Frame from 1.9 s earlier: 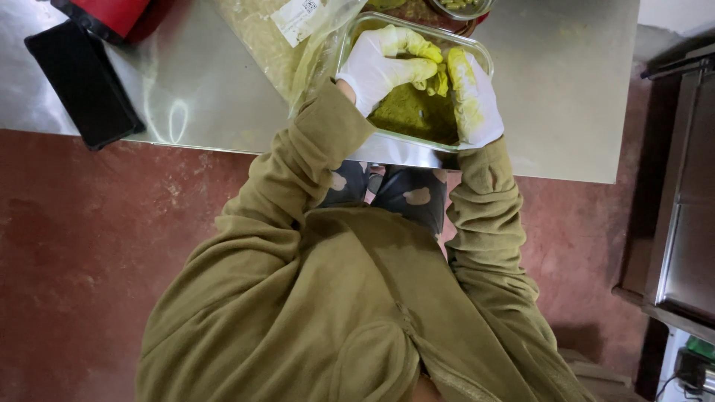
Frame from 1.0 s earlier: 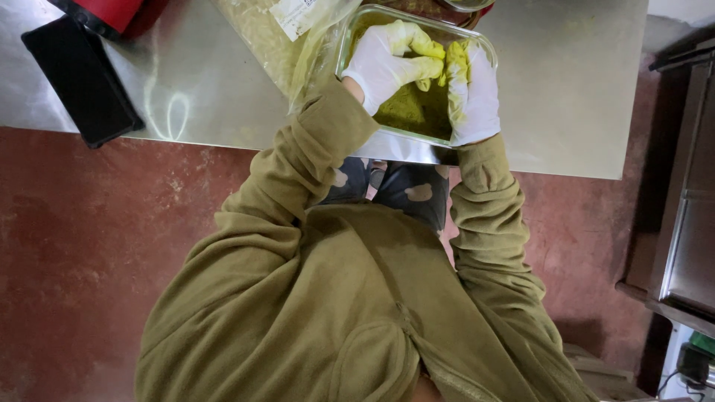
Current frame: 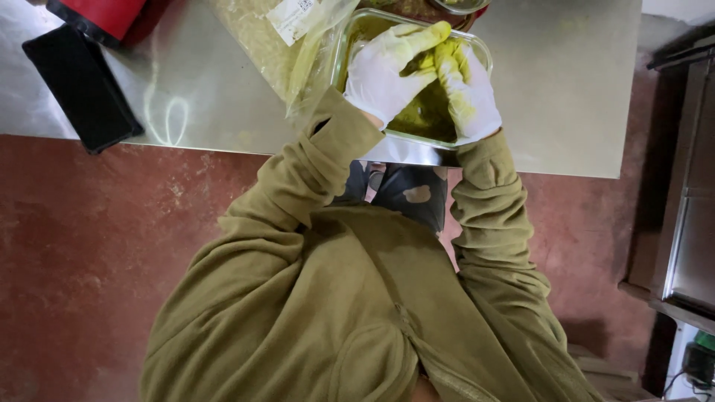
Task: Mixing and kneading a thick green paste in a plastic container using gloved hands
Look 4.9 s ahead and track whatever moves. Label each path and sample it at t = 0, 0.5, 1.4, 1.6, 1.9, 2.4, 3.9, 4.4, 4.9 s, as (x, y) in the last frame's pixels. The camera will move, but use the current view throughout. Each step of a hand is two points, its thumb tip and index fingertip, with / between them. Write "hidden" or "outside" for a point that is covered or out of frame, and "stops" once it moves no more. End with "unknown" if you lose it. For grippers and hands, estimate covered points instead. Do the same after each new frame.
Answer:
clear plastic bag of empty capsules with white label: (284, 33) (284, 33) (284, 33) (284, 33) (284, 33) (284, 33) (284, 33) (284, 33) (314, 28)
left hand: (430, 70)/(444, 26) (444, 72)/(454, 40) (440, 77)/(451, 40) (443, 79)/(453, 42) (437, 58)/(450, 46) (442, 69)/(455, 44) (446, 65)/(452, 33) unknown
right hand: (442, 58)/(439, 35) (431, 66)/(432, 58) (432, 70)/(440, 55) (434, 72)/(448, 49) (430, 70)/(439, 58) (442, 69)/(440, 52) (483, 42)/(450, 42) (500, 38)/(475, 28) (513, 33)/(465, 31)

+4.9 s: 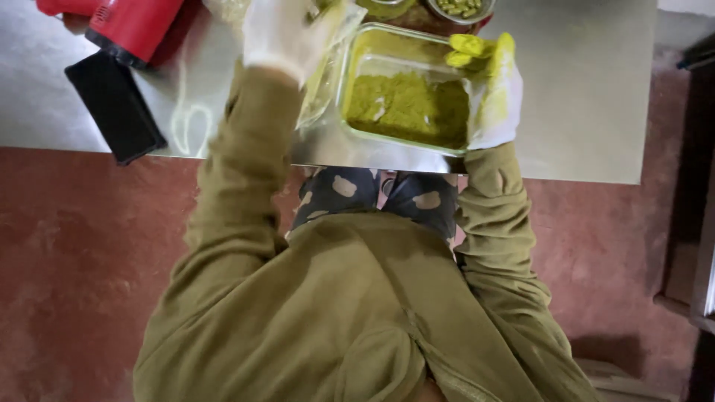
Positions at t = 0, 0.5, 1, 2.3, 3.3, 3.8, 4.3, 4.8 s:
clear plastic bag of empty capsules with white label: (313, 45) (278, 19) (280, 21) (283, 31) stops
left hand: (348, 3)/(323, 1) (319, 66)/(326, 63) (334, 52)/(340, 54) (351, 54)/(359, 40) (438, 75)/(452, 67) (385, 105)/(393, 108) (426, 132)/(433, 135) (432, 126)/(438, 130)
right hand: (508, 41)/(462, 41) (538, 43)/(498, 12) (565, 60)/(508, 17) (473, 53)/(454, 42) (461, 71)/(452, 60) (497, 54)/(470, 76) (492, 53)/(473, 69) (499, 55)/(481, 63)

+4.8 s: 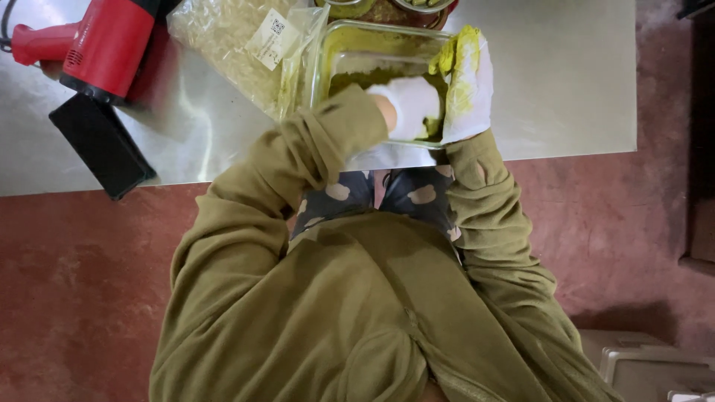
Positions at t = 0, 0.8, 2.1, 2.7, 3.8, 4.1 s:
left hand: (417, 120)/(425, 123) (428, 120)/(429, 117) (423, 123)/(419, 115) (428, 117)/(429, 116) (402, 67)/(401, 50) (405, 67)/(402, 54)
right hand: (473, 40)/(457, 50) (482, 35)/(463, 56) (472, 36)/(453, 55) (475, 41)/(478, 46) (440, 56)/(444, 40) (434, 63)/(436, 42)

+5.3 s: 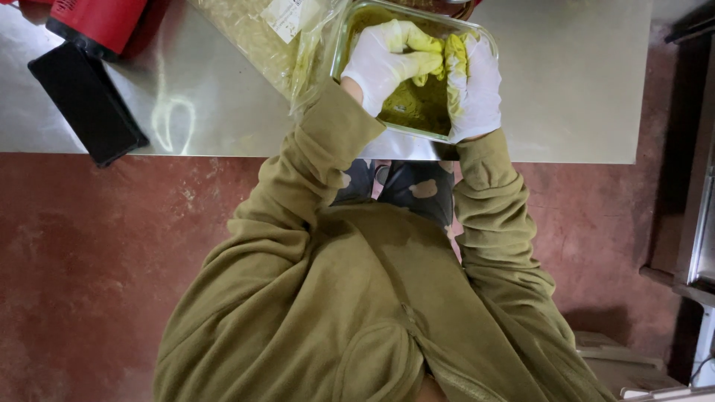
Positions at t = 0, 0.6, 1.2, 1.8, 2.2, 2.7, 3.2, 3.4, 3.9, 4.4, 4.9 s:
left hand: (441, 63)/(435, 52) (429, 46)/(438, 24) (424, 42)/(434, 23) (422, 73)/(437, 32) (403, 85)/(406, 69) (395, 76)/(403, 72) (422, 100)/(408, 69) (422, 82)/(427, 49) (430, 89)/(430, 53) (421, 66)/(436, 45) (443, 76)/(451, 49)
right hand: (459, 52)/(452, 27) (463, 33)/(454, 26) (444, 52)/(443, 32) (422, 69)/(424, 68) (407, 80)/(437, 99) (409, 85)/(427, 94) (412, 81)/(417, 75) (412, 77)/(420, 67) (419, 79)/(415, 65) (432, 73)/(427, 60) (437, 77)/(431, 59)

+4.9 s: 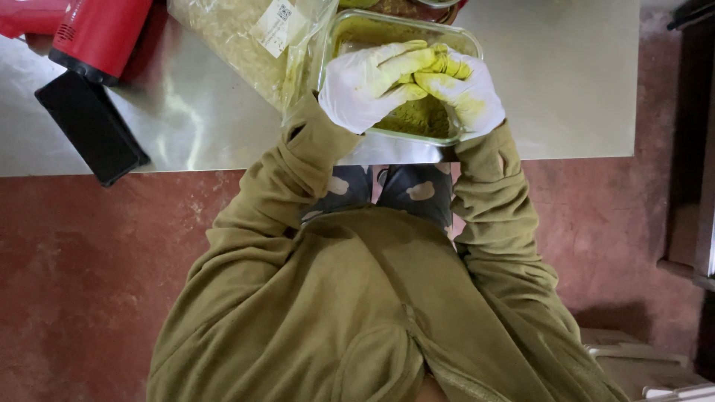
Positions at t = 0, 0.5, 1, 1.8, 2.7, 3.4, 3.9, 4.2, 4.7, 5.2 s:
clear plastic bag of empty capsules with white label: (257, 35) (257, 35) (257, 35) (257, 35) (257, 35) (257, 35) (257, 35) (257, 35) (257, 35) (244, 9)
left hand: (424, 79)/(428, 52) (414, 88)/(426, 67) (422, 80)/(426, 58) (417, 76)/(422, 57) (422, 62)/(421, 37) (433, 57)/(439, 43) outside outside (296, 63)/(303, 62) (293, 59)/(290, 47)
right hand: (420, 80)/(413, 63) (416, 86)/(415, 69) (419, 82)/(414, 64) (416, 81)/(412, 60) (438, 51)/(429, 38) (445, 42)/(426, 31) (468, 19)/(426, 72) (461, 28)/(421, 77) (452, 31)/(419, 76) (456, 28)/(417, 77)

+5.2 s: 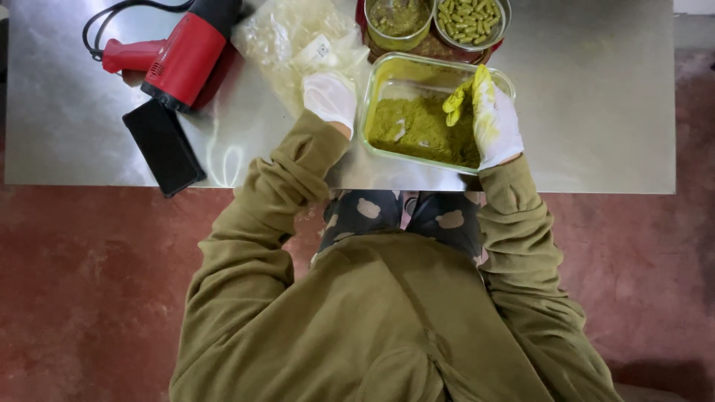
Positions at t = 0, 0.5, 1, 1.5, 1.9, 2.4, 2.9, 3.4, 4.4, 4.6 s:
left hand: (334, 92)/(332, 81) (313, 67)/(304, 73) (318, 70)/(316, 57) (428, 104)/(421, 84) (454, 109)/(455, 94) (451, 110)/(459, 92) (457, 107)/(462, 88) (431, 146)/(441, 152) (450, 156)/(457, 149) (451, 152)/(448, 151)
right hand: (485, 67)/(448, 109) (484, 68)/(448, 110) (479, 70)/(444, 113) (462, 90)/(446, 109) (461, 100)/(456, 100) (466, 97)/(460, 87) (478, 87)/(466, 81) (509, 76)/(491, 91) (507, 81)/(489, 78) (507, 79)/(489, 82)

